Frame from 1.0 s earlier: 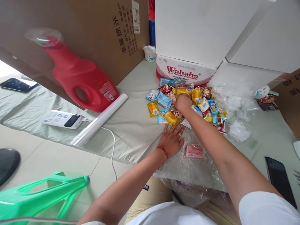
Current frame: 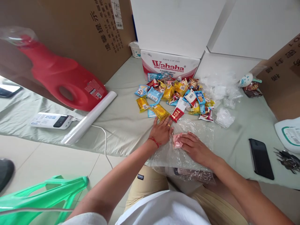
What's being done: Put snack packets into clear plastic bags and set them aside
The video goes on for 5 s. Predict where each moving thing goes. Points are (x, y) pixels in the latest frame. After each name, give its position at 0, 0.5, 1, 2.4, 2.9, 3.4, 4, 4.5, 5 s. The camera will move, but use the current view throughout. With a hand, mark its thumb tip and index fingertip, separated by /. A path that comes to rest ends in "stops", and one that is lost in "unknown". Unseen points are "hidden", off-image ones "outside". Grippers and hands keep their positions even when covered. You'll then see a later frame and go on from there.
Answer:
pink snack packet: (178, 139) (182, 140) (179, 139) (184, 141) stops
clear plastic bag: (188, 150) (188, 148) (186, 150) (185, 149) (185, 151) (185, 151) (183, 153) stops
red snack packet: (177, 114) (177, 114) (177, 114) (177, 114) (175, 123) (165, 110) stops
left hand: (173, 127)/(174, 119) (173, 126)/(174, 119) (173, 126)/(173, 118) (165, 126)/(169, 119) (173, 122)/(172, 119) (180, 133)/(188, 117) (172, 128)/(174, 128) (173, 125)/(171, 126) (175, 129)/(176, 129)
right hand: (187, 147)/(183, 148) (184, 146)/(179, 135) (179, 147)/(179, 132) (189, 127)/(183, 127) (188, 131)/(183, 127) (190, 129)/(183, 126) (193, 135)/(188, 130) (185, 146)/(179, 135) (188, 141)/(185, 130)

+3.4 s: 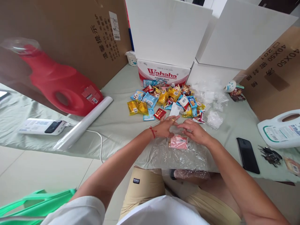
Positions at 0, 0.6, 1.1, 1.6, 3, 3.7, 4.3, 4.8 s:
clear plastic bag: (180, 152) (177, 154) (176, 154) (177, 155) (181, 142) (174, 142) (175, 142) (171, 143)
left hand: (174, 135)/(181, 120) (167, 131)/(169, 131) (167, 128)/(166, 129) (170, 131)/(171, 132) unknown
right hand: (183, 131)/(177, 128) (186, 136)/(181, 133) (180, 148)/(173, 137) (182, 143)/(179, 132) (190, 149)/(185, 148) (175, 134)/(175, 136) stops

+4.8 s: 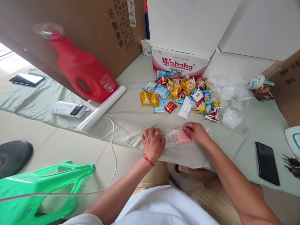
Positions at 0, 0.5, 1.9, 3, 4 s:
pink snack packet: (183, 137) (184, 137) (189, 135) (194, 136) (262, 94)
pink snack packet: (183, 136) (184, 135) (188, 134) (190, 134) (264, 95)
clear plastic bag: (180, 137) (183, 137) (192, 134) (194, 136) (262, 94)
left hand: (162, 136)/(161, 132) (168, 133)/(167, 135) (184, 140)/(183, 138) (194, 133)/(190, 135) (218, 130)/(216, 134)
right hand: (185, 128)/(184, 130) (194, 126)/(193, 123) (200, 139)/(200, 140) (195, 141)/(191, 139) (266, 89)/(265, 89)

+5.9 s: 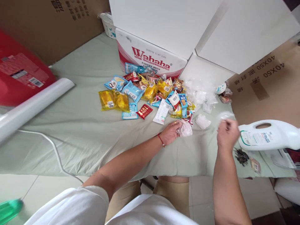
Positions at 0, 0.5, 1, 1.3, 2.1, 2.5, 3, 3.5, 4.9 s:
clear plastic bag: (185, 129) (184, 134) (183, 131) (191, 131) (186, 131) (191, 129) (191, 138) (193, 141) (178, 146)
crumpled clear plastic bag: (202, 122) (203, 110) (203, 118) stops
left hand: (184, 123)/(184, 124) (187, 129)/(185, 129) (184, 126)/(181, 125) (182, 123)/(178, 123) (184, 124)/(181, 127) (185, 126)/(181, 127) (187, 127)/(182, 130) (186, 125)/(182, 128) (186, 152)/(183, 153)
right hand: (221, 125)/(223, 123) (203, 116)/(204, 112) (188, 136)/(187, 135) (196, 145)/(196, 146) (190, 135)/(189, 134) (199, 136)/(199, 137) (212, 139)/(203, 138) (212, 142)/(212, 143) (189, 154)/(187, 152)

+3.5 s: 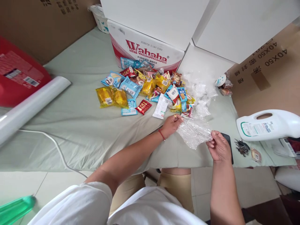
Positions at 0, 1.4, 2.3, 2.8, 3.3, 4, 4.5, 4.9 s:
clear plastic bag: (194, 134) (184, 145) (182, 150) (176, 155) (172, 145) (173, 140) (165, 137) (164, 137)
left hand: (185, 117)/(181, 121) (187, 143)/(183, 145) (184, 144)/(178, 146) (170, 145)/(165, 146) (156, 132)/(150, 133) (167, 142)/(164, 141) (139, 126)/(134, 126) (145, 119)/(139, 118)
right hand: (212, 133)/(212, 134) (189, 145)/(187, 144) (186, 152)/(183, 154) (198, 142)/(187, 137) (185, 142)/(184, 143) (181, 145)/(180, 141) (193, 146)/(192, 142) (178, 135)/(181, 130)

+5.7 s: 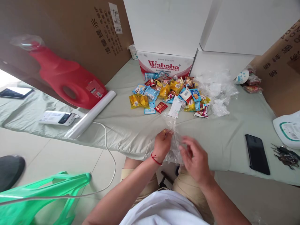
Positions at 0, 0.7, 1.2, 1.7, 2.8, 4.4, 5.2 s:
clear plastic bag: (174, 142) (168, 143) (179, 145) (179, 141) (179, 133) (178, 141) (178, 140)
left hand: (173, 133)/(175, 136) (144, 127)/(142, 127) (165, 139)/(164, 135) (156, 118)/(156, 122) (166, 133)/(168, 128) (159, 130)/(160, 128) (157, 125)/(154, 127)
right hand: (178, 147)/(178, 140) (194, 130)/(194, 132) (195, 132)/(194, 135) (199, 134)/(201, 126) (189, 127)/(189, 129) (163, 176)/(167, 178) (147, 160)/(139, 153)

